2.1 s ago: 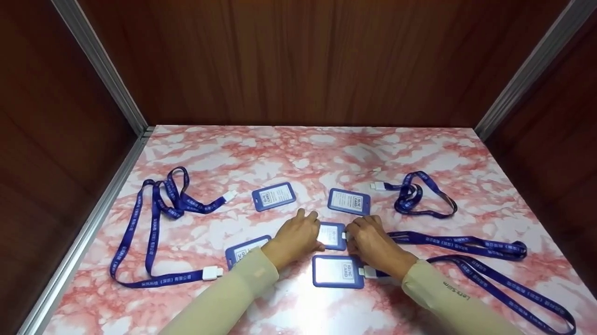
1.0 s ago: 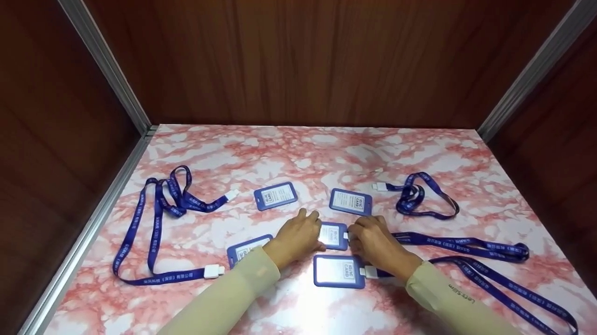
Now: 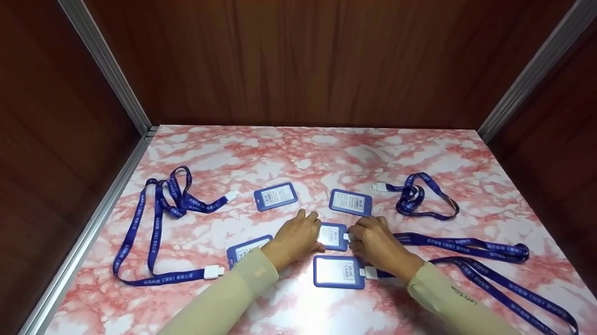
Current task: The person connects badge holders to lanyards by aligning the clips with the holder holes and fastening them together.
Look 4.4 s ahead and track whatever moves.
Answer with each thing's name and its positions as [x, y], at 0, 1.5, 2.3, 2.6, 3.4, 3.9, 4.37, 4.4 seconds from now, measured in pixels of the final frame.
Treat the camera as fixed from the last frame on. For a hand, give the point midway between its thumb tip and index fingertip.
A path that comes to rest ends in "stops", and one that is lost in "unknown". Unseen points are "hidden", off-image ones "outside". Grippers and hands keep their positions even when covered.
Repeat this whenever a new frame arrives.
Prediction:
right hand: [354, 238] [376, 217] [384, 197] [384, 193] [386, 183] [385, 182] [387, 189] [387, 190]

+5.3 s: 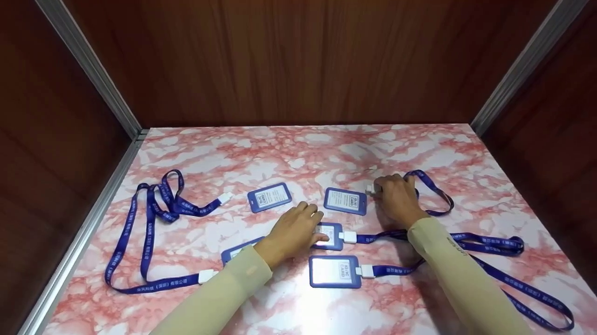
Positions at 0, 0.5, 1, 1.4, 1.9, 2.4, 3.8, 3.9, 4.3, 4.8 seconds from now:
left hand: [329, 223] [330, 221] [332, 221] [332, 221] [332, 221] [337, 209] [344, 198] stops

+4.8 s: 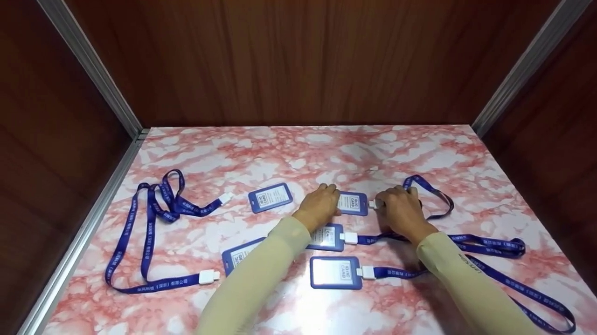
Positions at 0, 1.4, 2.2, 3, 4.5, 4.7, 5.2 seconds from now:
left hand: [344, 201] [344, 202] [343, 202] [347, 199] [319, 212] [313, 212] [304, 215]
right hand: [382, 203] [380, 202] [379, 202] [376, 198] [372, 207] [371, 209] [365, 212]

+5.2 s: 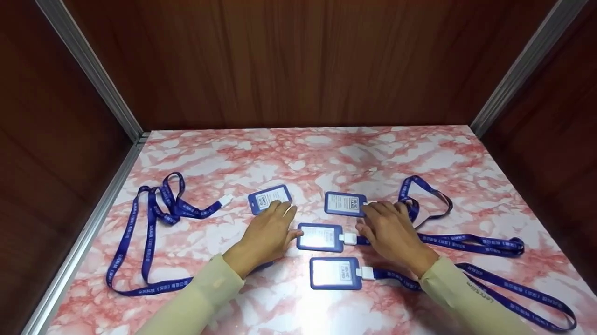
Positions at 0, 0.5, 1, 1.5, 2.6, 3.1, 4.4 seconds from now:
left hand: [304, 216] [286, 221] [268, 227] [255, 235] [224, 256] [218, 275] [215, 277]
right hand: [364, 213] [361, 216] [360, 220] [357, 224] [357, 228] [356, 229] [336, 229]

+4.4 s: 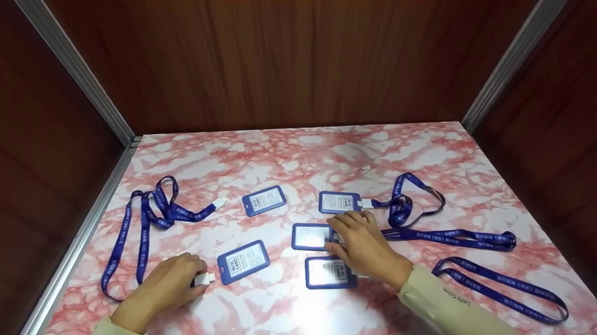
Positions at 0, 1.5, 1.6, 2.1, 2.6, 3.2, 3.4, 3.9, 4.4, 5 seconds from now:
right hand: [330, 228] [287, 232] [285, 232] [277, 236] [265, 250] [258, 253] [258, 253] [263, 259] stops

